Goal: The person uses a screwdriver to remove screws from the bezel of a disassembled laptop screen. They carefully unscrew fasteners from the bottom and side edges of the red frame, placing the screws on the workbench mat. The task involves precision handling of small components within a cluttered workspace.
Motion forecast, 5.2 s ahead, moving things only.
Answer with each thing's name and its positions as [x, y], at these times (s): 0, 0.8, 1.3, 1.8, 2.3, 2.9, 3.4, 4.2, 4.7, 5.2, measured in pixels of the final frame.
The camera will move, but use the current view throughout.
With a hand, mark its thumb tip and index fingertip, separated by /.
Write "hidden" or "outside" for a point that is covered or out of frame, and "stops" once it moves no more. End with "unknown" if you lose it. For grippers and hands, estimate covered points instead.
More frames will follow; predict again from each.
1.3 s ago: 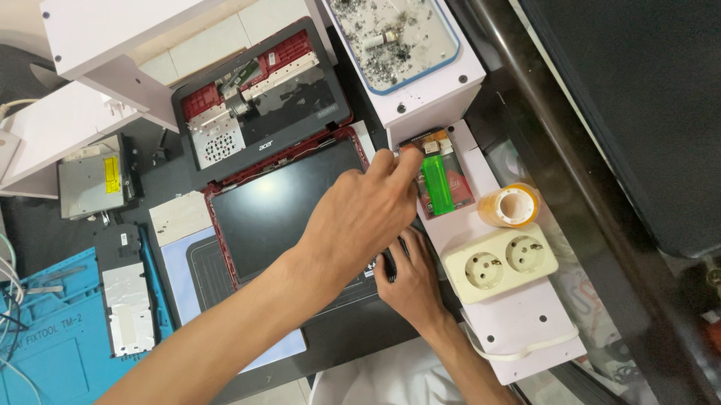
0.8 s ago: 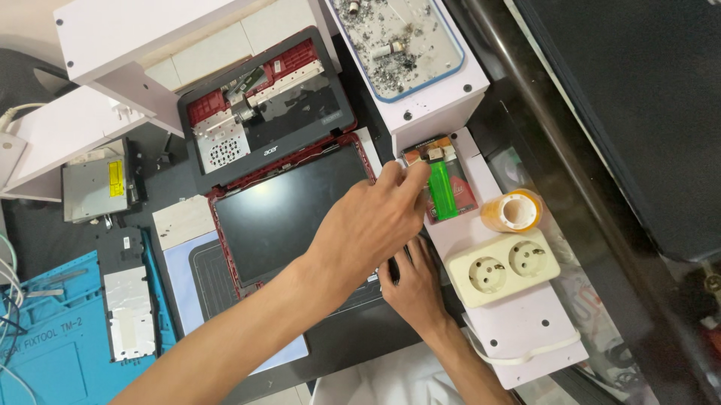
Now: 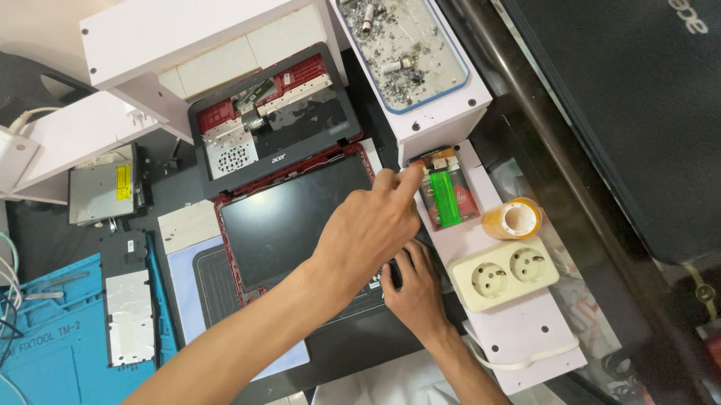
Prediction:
thin screwdriver with black handle: hidden [228, 248] [224, 241] [219, 232] [212, 240] [325, 241] [358, 245] [351, 243] [352, 246] [344, 246]
left hand: [383, 218]/[386, 203] [221, 276]/[215, 268] [219, 269]/[230, 273] [219, 263]/[232, 274] [212, 269]/[228, 278] [303, 270]/[304, 267] [328, 266]/[325, 261] [323, 265]/[325, 264] [324, 265]/[324, 262] [317, 266]/[318, 262]
right hand: [386, 266]/[390, 246] [388, 266]/[388, 243] [388, 267]/[388, 250] [385, 267]/[389, 253] [384, 266]/[389, 248] [383, 271]/[393, 237] [383, 264]/[401, 235] [366, 244]/[376, 229] [366, 244]/[371, 236] [383, 230]/[384, 224]

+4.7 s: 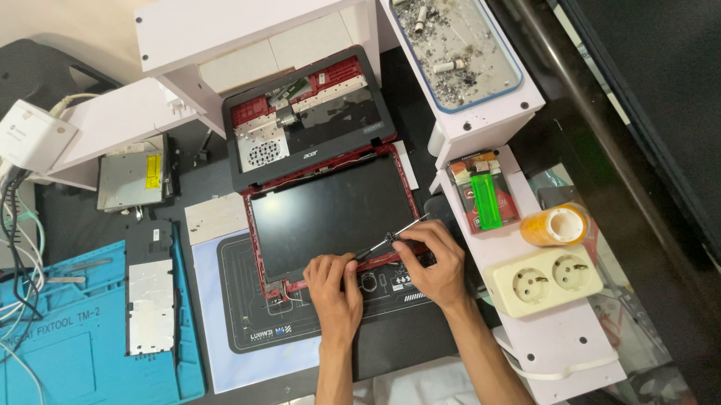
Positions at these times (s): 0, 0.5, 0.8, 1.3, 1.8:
left hand: [353, 259]/[353, 257] [346, 261]/[347, 256] [335, 264]/[339, 257] stops
right hand: [398, 241]/[403, 233] [415, 228]/[417, 222] [422, 225]/[420, 219] stops

